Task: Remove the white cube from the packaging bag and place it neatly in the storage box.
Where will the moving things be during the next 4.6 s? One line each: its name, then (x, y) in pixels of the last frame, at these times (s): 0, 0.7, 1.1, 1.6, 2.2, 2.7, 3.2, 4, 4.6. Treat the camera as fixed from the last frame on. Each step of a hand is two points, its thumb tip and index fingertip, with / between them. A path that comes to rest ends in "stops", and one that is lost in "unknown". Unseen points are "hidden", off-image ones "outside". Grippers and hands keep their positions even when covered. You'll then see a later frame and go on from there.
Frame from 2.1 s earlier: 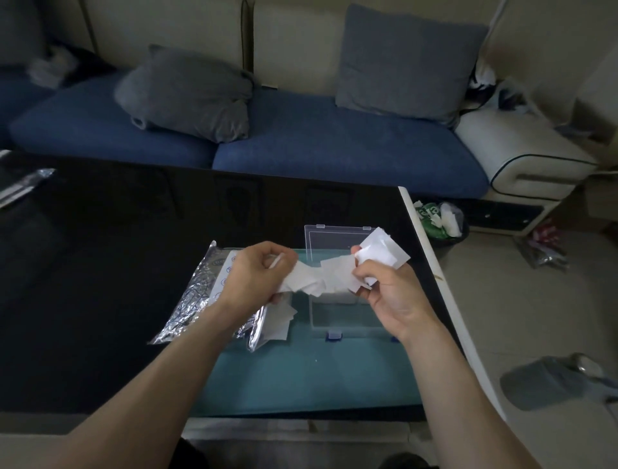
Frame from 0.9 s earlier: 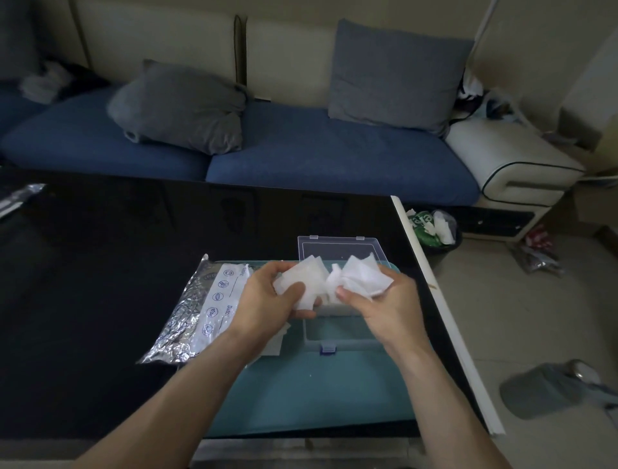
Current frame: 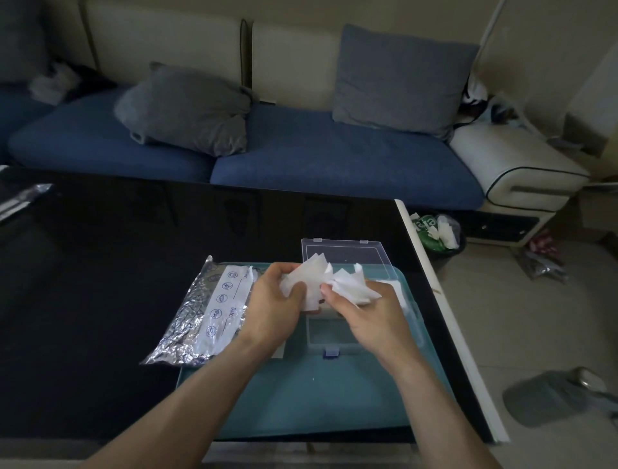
stack of white pads: (326, 283) (329, 286) (326, 288) (327, 290) (332, 300) (331, 292) (334, 301) (324, 297) (329, 296)
left hand: (300, 283)/(302, 269) (316, 292)/(310, 275) (312, 297)/(308, 283) (311, 300)/(308, 288) (310, 291)/(317, 294) (298, 293)/(318, 283) (345, 329)/(343, 313) (316, 293)/(320, 308) (314, 286)/(326, 303)
right hand: (324, 287)/(330, 294) (342, 284)/(333, 271) (344, 288)/(334, 279) (333, 281)/(322, 286) (349, 300)/(333, 290) (346, 307)/(340, 316) (355, 332)/(343, 331) (369, 273)/(363, 277) (345, 306)/(351, 325)

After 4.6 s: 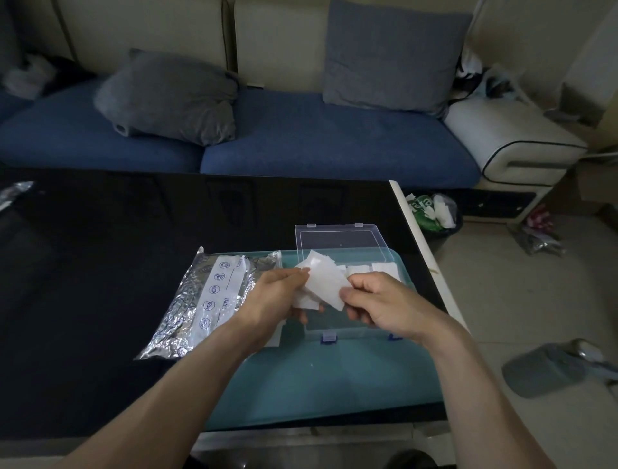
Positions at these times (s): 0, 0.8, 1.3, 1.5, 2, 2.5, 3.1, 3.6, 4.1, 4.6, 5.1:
stack of white pads: (323, 281) (323, 279) (334, 313) (330, 304) (324, 297) (329, 279) (319, 297) (310, 300) (322, 301) (322, 304) (314, 300)
left hand: (307, 273)/(321, 289) (310, 266)/(320, 288) (326, 297)/(323, 319) (324, 280)/(323, 320) (325, 294)/(321, 310) (305, 279)/(317, 261) (323, 269)/(342, 286) (336, 296)/(350, 301) (347, 286)/(353, 288) (337, 280)/(354, 289) (346, 288)/(349, 286)
right hand: (340, 291)/(346, 309) (334, 278)/(342, 280) (338, 305)/(337, 283) (337, 295)/(341, 282) (328, 294)/(327, 265) (363, 282)/(353, 268) (326, 305)/(343, 282) (322, 317)/(314, 251) (305, 343)/(313, 267) (311, 335)/(314, 275) (306, 345)/(315, 241)

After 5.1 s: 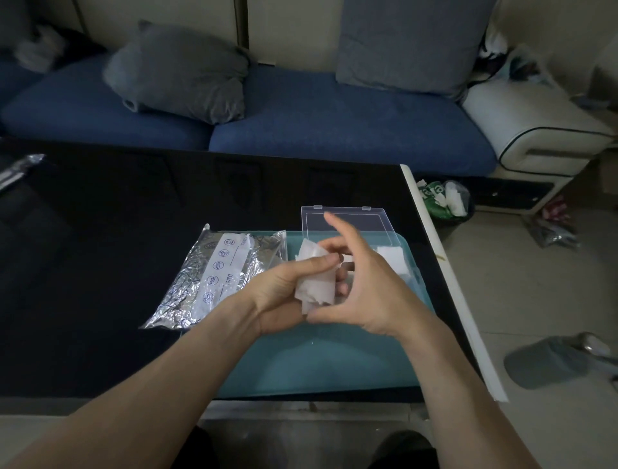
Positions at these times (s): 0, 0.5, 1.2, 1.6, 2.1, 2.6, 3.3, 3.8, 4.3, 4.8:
stack of white pads: (316, 278) (316, 287) (315, 296) (312, 280) (314, 282) (319, 276) (326, 271) (317, 266) (321, 269) (317, 278)
left hand: (348, 266)/(352, 266) (345, 296)/(358, 282) (341, 322)/(366, 310) (330, 246)/(350, 268) (343, 265)/(350, 261) (343, 276)/(352, 276) (318, 233)/(350, 257) (341, 267)/(348, 270) (337, 247)/(346, 269) (346, 272)/(353, 281)
right hand: (306, 322)/(320, 219) (305, 338)/(311, 240) (333, 259)/(328, 267) (345, 238)/(342, 240) (305, 322)/(310, 232) (305, 313)/(313, 242) (310, 321)/(325, 229) (321, 302)/(321, 248) (336, 297)/(332, 251) (306, 315)/(309, 251)

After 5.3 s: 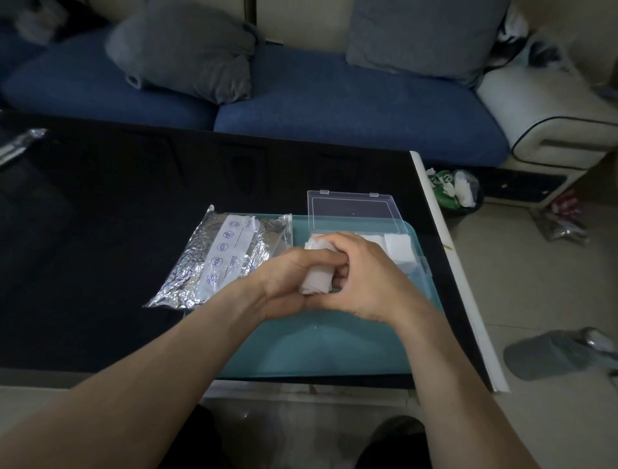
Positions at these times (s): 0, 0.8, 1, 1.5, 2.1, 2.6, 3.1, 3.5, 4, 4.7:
stack of white pads: (319, 268) (323, 266) (320, 267) (320, 287) (337, 268) (322, 282) (324, 288) (312, 282) stops
silver foil packaging bag: (223, 258) (223, 258) (223, 258) (223, 258) (223, 258) (223, 258) (223, 258) (225, 261) (218, 274) (221, 275)
left hand: (352, 264)/(352, 264) (349, 263)/(359, 270) (349, 264)/(353, 263) (339, 326)/(354, 304) (307, 273)/(304, 282) (309, 290)/(307, 294) (307, 259)/(310, 266) (279, 253)/(260, 229) (228, 228)/(234, 242) (224, 232)/(235, 244)
right hand: (298, 308)/(306, 245) (312, 298)/(307, 240) (301, 303)/(309, 247) (325, 286)/(321, 267) (347, 259)/(342, 245) (331, 276)/(345, 279) (333, 277)/(326, 274) (323, 261)/(317, 256) (252, 313)/(264, 253) (264, 279)/(265, 237)

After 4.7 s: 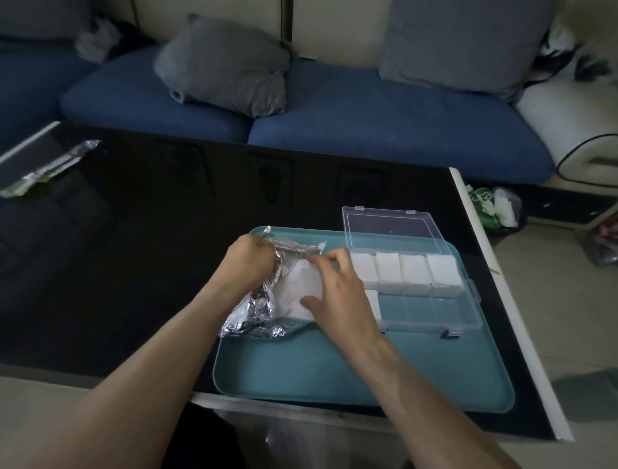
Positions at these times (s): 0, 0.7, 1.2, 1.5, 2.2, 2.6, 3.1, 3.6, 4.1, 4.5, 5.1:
stack of white pads: (300, 289) (294, 302) (306, 294) (307, 285) (339, 267) (381, 258) (370, 272) (371, 284) (380, 281) (377, 274) (372, 282)
silver foil packaging bag: (264, 291) (264, 297) (269, 294) (259, 290) (258, 282) (263, 276) stops
left hand: (266, 247)/(277, 259) (271, 250)/(276, 264) (281, 257)/(268, 253) (277, 259)/(275, 246) (288, 255)/(276, 230) (329, 233)/(329, 228) (355, 238)/(370, 254) (354, 255)/(363, 262) (395, 271)/(389, 277) (386, 279)/(380, 268) (377, 269)/(384, 273)
right hand: (305, 298)/(308, 254) (306, 285)/(297, 289) (311, 270)/(315, 267) (309, 278)/(321, 273) (335, 270)/(339, 272) (369, 253)/(373, 256) (362, 263)/(354, 266) (402, 242)/(398, 250) (400, 243)/(398, 252) (402, 250)/(410, 253) (392, 263)/(396, 265)

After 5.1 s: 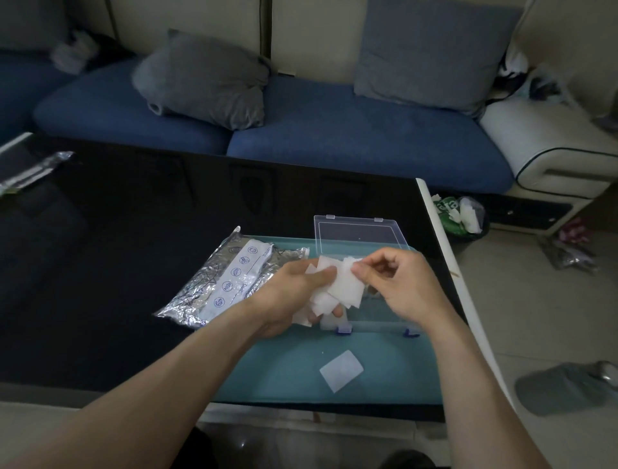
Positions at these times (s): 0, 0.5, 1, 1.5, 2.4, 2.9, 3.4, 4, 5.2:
stack of white pads: (334, 285) (330, 294) (336, 281) (335, 284) (339, 284) (338, 300) (328, 293) (347, 279) (320, 296)
left hand: (337, 273)/(344, 276) (330, 256)/(356, 280) (322, 261)/(342, 282) (333, 281)/(336, 273) (331, 277)/(333, 279) (328, 263)/(337, 280) (327, 263)/(350, 283) (329, 259)/(354, 278) (350, 279)/(354, 277)
right hand: (352, 267)/(356, 268) (337, 273)/(339, 262) (365, 253)/(363, 248) (359, 267)/(357, 265) (365, 270)/(364, 264) (348, 290)/(341, 276) (336, 270)/(340, 265) (364, 265)/(362, 254) (309, 324)/(315, 256)

